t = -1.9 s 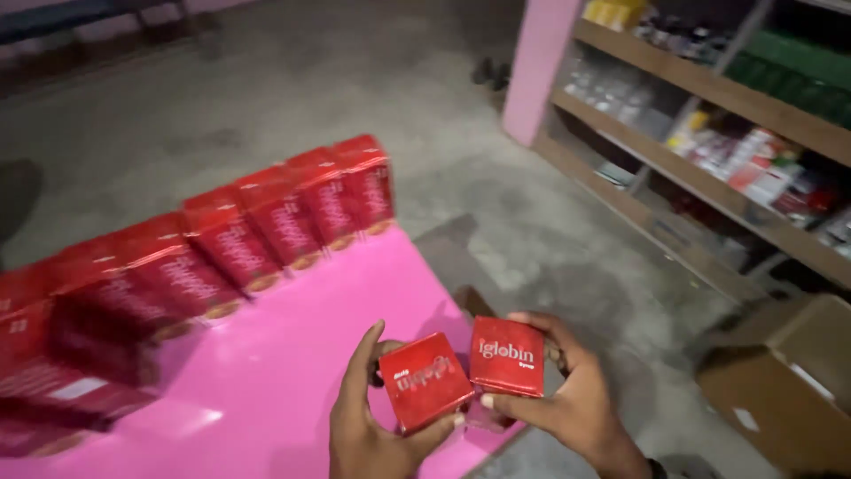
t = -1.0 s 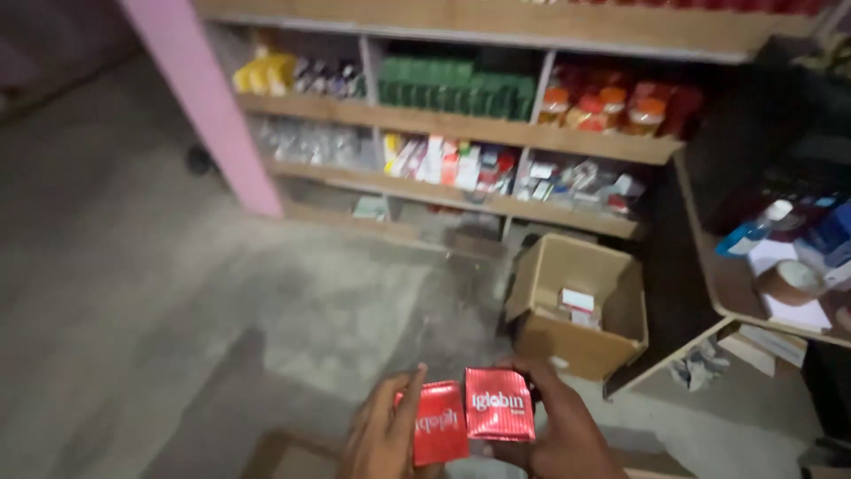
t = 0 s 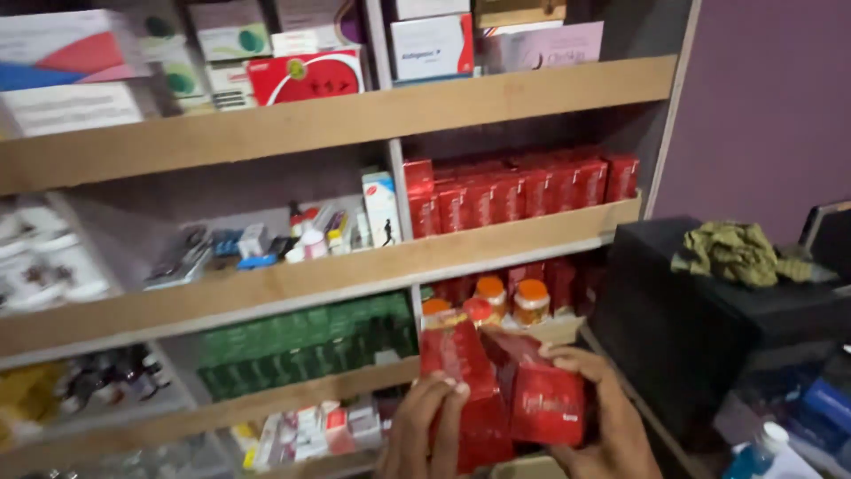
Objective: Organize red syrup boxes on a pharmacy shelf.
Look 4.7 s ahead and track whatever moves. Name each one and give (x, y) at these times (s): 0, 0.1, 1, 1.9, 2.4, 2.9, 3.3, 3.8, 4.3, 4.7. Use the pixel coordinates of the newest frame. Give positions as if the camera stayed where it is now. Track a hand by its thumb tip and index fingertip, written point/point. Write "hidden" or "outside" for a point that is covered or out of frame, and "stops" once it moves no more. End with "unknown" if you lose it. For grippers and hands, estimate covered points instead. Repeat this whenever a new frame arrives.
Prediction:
red Iglobin syrup box: (463, 386) (459, 318) (416, 163) (448, 155) (442, 157) (438, 158) (438, 154) (441, 152) (442, 158) (450, 161)
red Iglobin syrup box: (537, 389) (528, 314) (451, 155) (474, 148) (462, 152) (458, 143) (459, 148) (460, 149) (461, 150) (472, 156)
left hand: (478, 427)/(456, 383) (459, 359)/(457, 321) (425, 187)/(424, 166) (465, 173)/(466, 165) (438, 173)/(439, 143) (449, 181)/(443, 154) (457, 181)/(435, 146) (452, 175)/(436, 145) (434, 163)/(431, 150) (460, 181)/(442, 148)
right hand: (533, 432)/(557, 366) (524, 358)/(553, 305) (471, 200)/(465, 164) (472, 178)/(486, 149) (458, 183)/(466, 150) (457, 177)/(465, 141) (466, 162)/(466, 143) (465, 159)/(476, 139) (463, 166)/(478, 136) (468, 193)/(481, 162)

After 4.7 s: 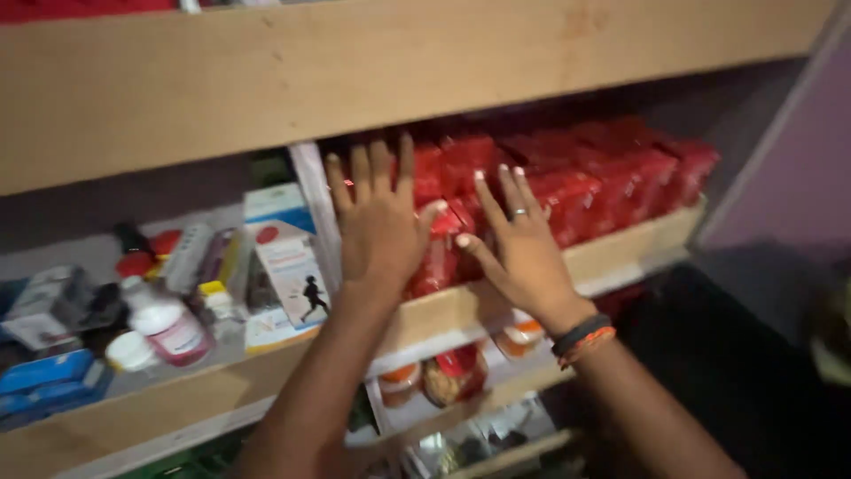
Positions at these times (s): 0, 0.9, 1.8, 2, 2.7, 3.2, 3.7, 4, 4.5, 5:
left hand: (443, 211)/(403, 144) outside unknown
right hand: (461, 240)/(485, 175) outside unknown

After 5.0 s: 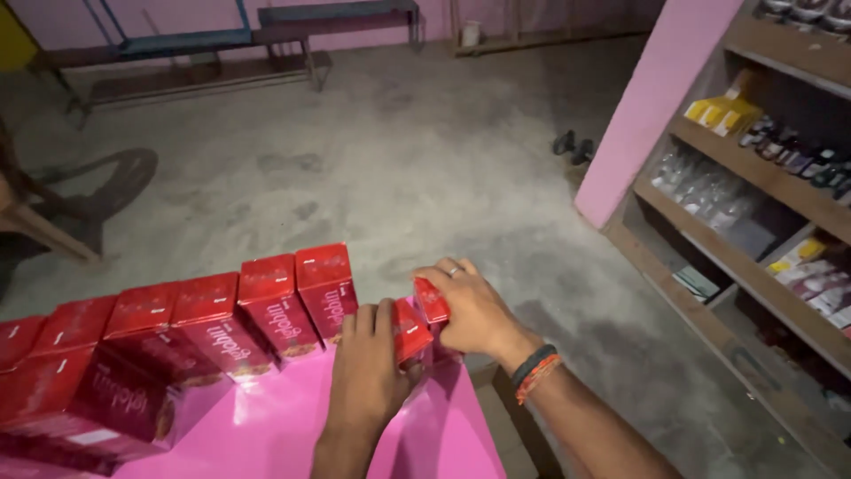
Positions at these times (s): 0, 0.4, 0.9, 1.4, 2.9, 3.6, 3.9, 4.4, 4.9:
red Iglobin syrup box: (432, 306) (439, 305) (450, 325) (616, 399) outside hidden outside outside outside
red Iglobin syrup box: (407, 333) (419, 334) (417, 351) (541, 388) outside outside outside outside hidden
left hand: (415, 367)/(391, 297) (430, 373)/(401, 297) (434, 385)/(406, 312) (545, 417)/(535, 342) outside outside outside outside unknown
right hand: (445, 322)/(417, 276) (444, 318)/(425, 272) (462, 343)/(438, 293) (594, 414)/(588, 351) outside unknown

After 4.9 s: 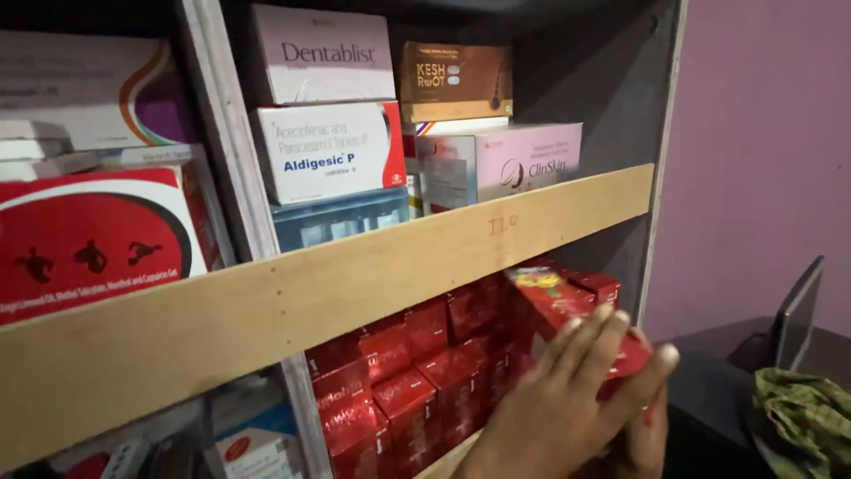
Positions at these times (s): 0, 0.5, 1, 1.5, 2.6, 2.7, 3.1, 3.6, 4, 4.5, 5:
red Iglobin syrup box: (580, 326) (533, 301) (547, 276) (564, 257) stops
left hand: (620, 389)/(650, 341) (405, 372)/(387, 340) (390, 353)/(368, 319) (396, 377)/(388, 329) outside unknown
right hand: (657, 379)/(632, 332) (547, 305)/(548, 271) (511, 294)/(531, 257) (546, 332)/(556, 301) unknown

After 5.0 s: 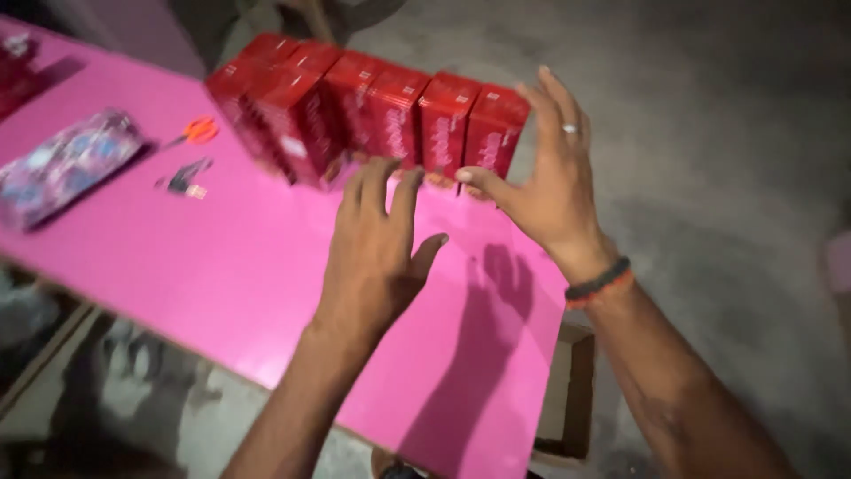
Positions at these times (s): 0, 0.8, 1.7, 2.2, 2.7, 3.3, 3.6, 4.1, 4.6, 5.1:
red Iglobin syrup box: (493, 136) (414, 177) outside outside hidden hidden hidden hidden hidden hidden
red Iglobin syrup box: (445, 126) (399, 178) outside hidden hidden hidden hidden hidden hidden hidden
left hand: (440, 241)/(414, 170) (421, 189)/(431, 158) (613, 460)/(682, 395) outside unknown
right hand: (469, 171)/(527, 86) (441, 226)/(452, 163) outside unknown

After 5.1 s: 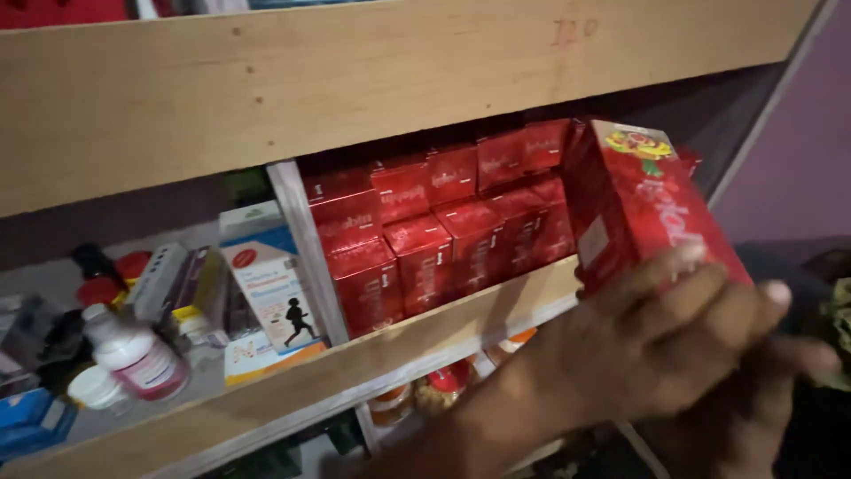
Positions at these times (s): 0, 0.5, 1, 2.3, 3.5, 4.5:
red Iglobin syrup box: (645, 220) (720, 155) (653, 154) (654, 114) (572, 129) (572, 129)
left hand: (716, 325)/(773, 286) (629, 299)/(639, 264) (483, 214)/(450, 153) (473, 194)/(422, 145) (391, 190)/(391, 153) (375, 174)/(370, 155)
right hand: (791, 350)/(744, 312) (782, 173)/(739, 140) (699, 134)/(700, 131) (576, 131)/(674, 110) (410, 186)/(478, 125) (416, 178)/(433, 148)

